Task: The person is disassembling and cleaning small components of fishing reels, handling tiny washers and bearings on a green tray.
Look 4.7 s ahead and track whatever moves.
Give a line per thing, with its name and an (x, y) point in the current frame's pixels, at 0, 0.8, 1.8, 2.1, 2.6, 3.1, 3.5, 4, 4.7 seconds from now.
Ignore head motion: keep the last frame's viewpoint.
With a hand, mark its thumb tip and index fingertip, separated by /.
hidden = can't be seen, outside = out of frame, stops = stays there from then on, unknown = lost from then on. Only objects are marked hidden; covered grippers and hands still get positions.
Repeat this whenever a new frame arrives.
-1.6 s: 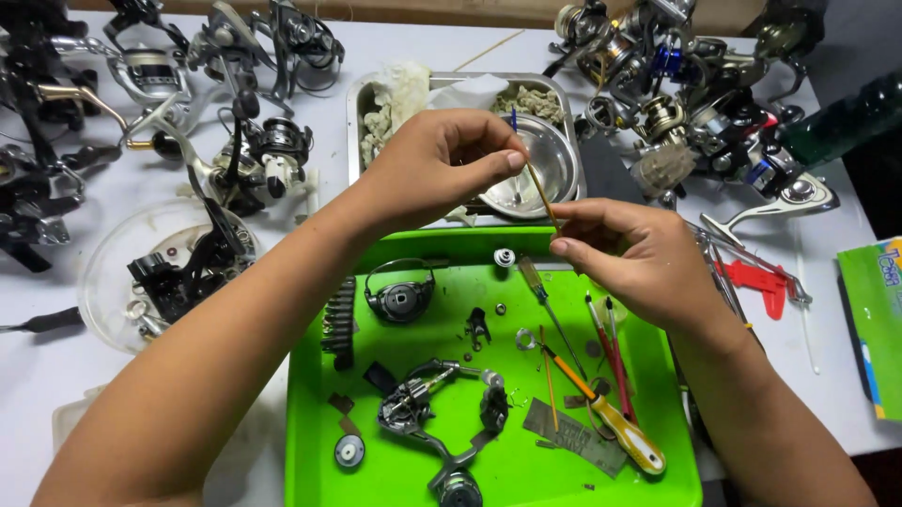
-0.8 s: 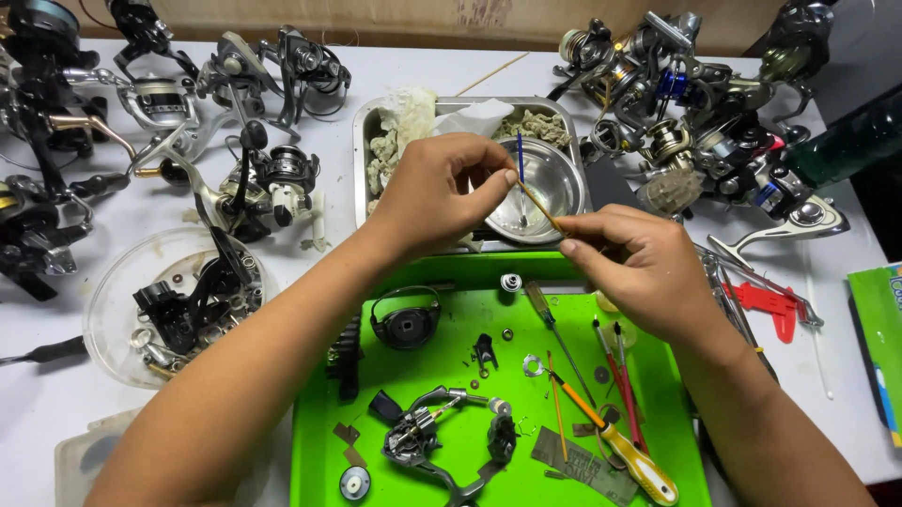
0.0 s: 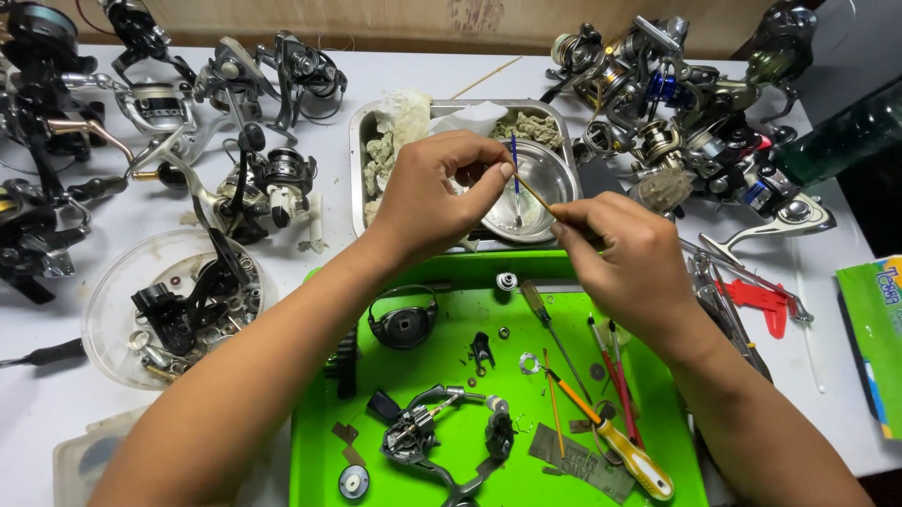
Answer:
thin wooden stick with small brass ring: (538, 199) (540, 195) (557, 204) (561, 212) (568, 209) (498, 190) (481, 176) stops
gray utility knife blade: (560, 289) (560, 289) (560, 289) (560, 289) (560, 289) (560, 289) (551, 289) (541, 289) (536, 294)
small screwdriver with olive handle: (547, 323) (547, 323) (547, 323) (547, 323) (547, 323) (547, 323) (534, 299) (543, 349) (543, 349)
left hand: (504, 167)/(516, 164) (509, 165)/(519, 161) (396, 167)/(393, 174) (403, 162)/(384, 176) (412, 148)/(421, 131) (495, 137)/(503, 163) (468, 119)/(481, 133) stops
right hand: (560, 222)/(550, 212) (555, 209)/(549, 202) (566, 215)/(554, 207) (566, 229)/(559, 213) (563, 224)/(567, 215) (524, 221)/(522, 215) (537, 316)/(535, 288) (563, 293)/(561, 283) (563, 298)/(563, 288)

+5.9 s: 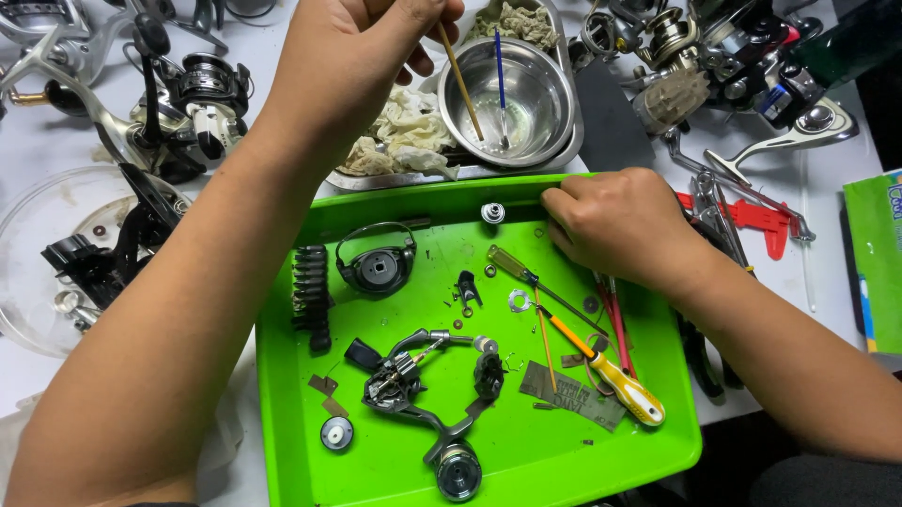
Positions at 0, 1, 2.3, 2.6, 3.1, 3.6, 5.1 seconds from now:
thin wooden stick with small brass ring: (458, 77) (479, 52) outside outside hidden hidden (403, 137)
gray utility knife blade: (527, 213) (544, 141) (483, 61) outside (478, 20) (495, 56) (375, 107)
left hand: outside/(458, 23) (519, 135)/(476, 94) (408, 34)/(367, 24) outside/(424, 17) (483, 28)/(490, 78) (471, 50)/(481, 88) (383, 129)/(407, 159)
right hand: (552, 218)/(574, 217) (565, 152)/(561, 150) (521, 37)/(530, 62) (557, 33)/(574, 2) (521, 22)/(516, 41) (507, 81)/(495, 55) (405, 123)/(406, 125)

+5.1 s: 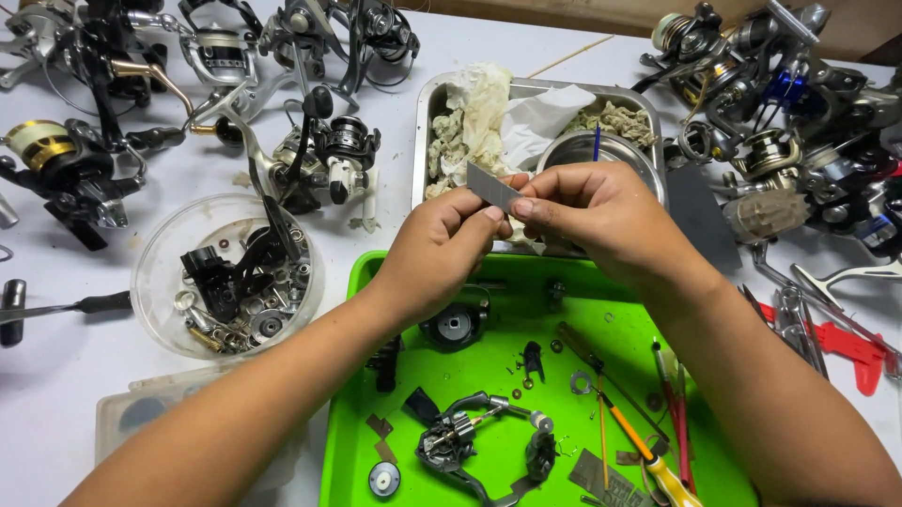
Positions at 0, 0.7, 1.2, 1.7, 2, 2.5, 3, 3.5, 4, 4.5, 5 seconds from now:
left hand: (493, 206)/(509, 235) (502, 200)/(518, 238) (510, 200)/(510, 250) (510, 202)/(504, 253) (519, 200)/(509, 253) (511, 209)/(512, 250) (511, 209)/(517, 249) (511, 209)/(515, 248) (518, 227)/(538, 216) (515, 224)/(535, 222) (515, 225)/(535, 231)
right hand: (513, 204)/(512, 205) (525, 212)/(524, 217) (531, 210)/(530, 214) (528, 216)/(528, 219) (530, 215)/(530, 219) (529, 218)/(529, 221) (532, 217)/(530, 219) (532, 210)/(529, 214) (536, 216)/(534, 218) stops

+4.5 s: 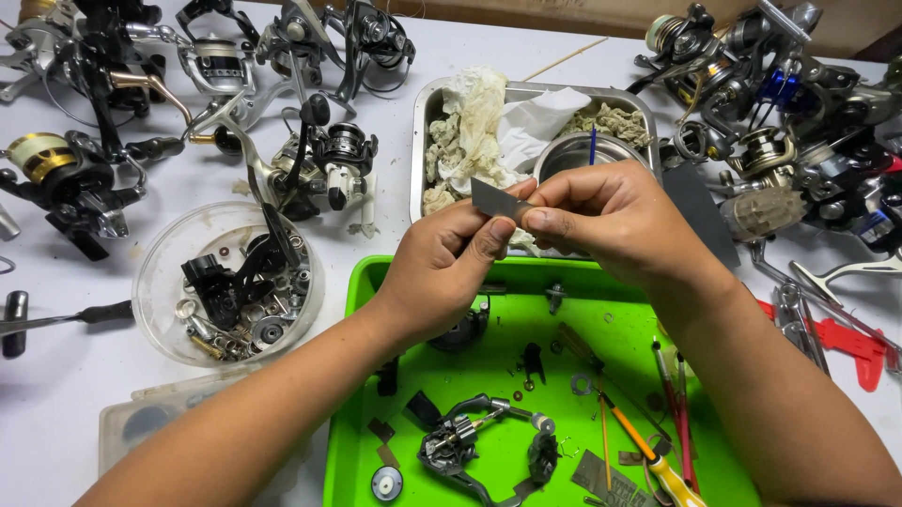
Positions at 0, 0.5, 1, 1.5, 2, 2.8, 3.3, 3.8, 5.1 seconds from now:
left hand: (510, 225)/(530, 223) (510, 226)/(530, 232) (510, 214)/(508, 250) (511, 221)/(524, 233) (512, 226)/(538, 215) (517, 213)/(513, 267) (508, 212)/(499, 257) (492, 215)/(514, 191) (503, 225)/(519, 207)

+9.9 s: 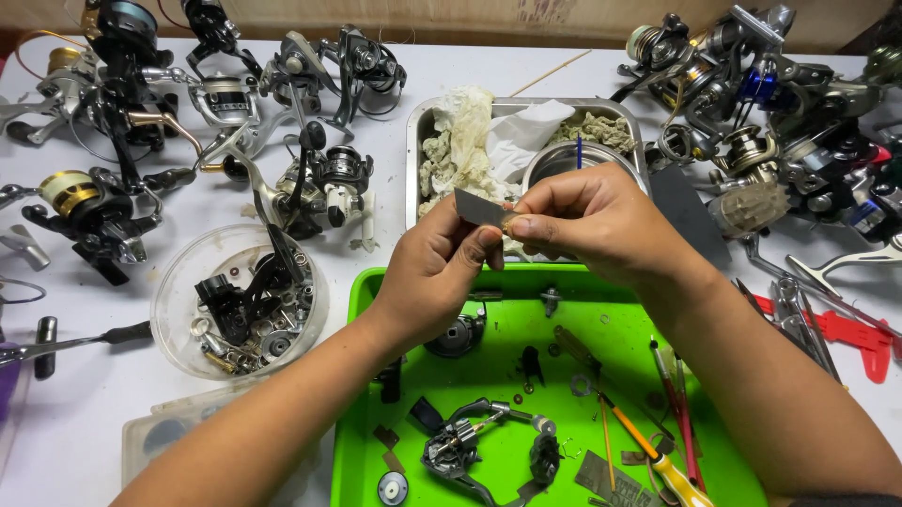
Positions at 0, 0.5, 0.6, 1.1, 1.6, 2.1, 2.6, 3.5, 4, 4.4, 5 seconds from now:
left hand: (493, 225)/(505, 224) (493, 230)/(508, 212) (493, 229)/(508, 211) (491, 227)/(503, 233) (480, 227)/(500, 204) (488, 231)/(504, 206) (491, 223)/(504, 223) (492, 227)/(506, 220) (494, 224)/(504, 230) (493, 225)/(505, 221) (492, 227)/(502, 230)

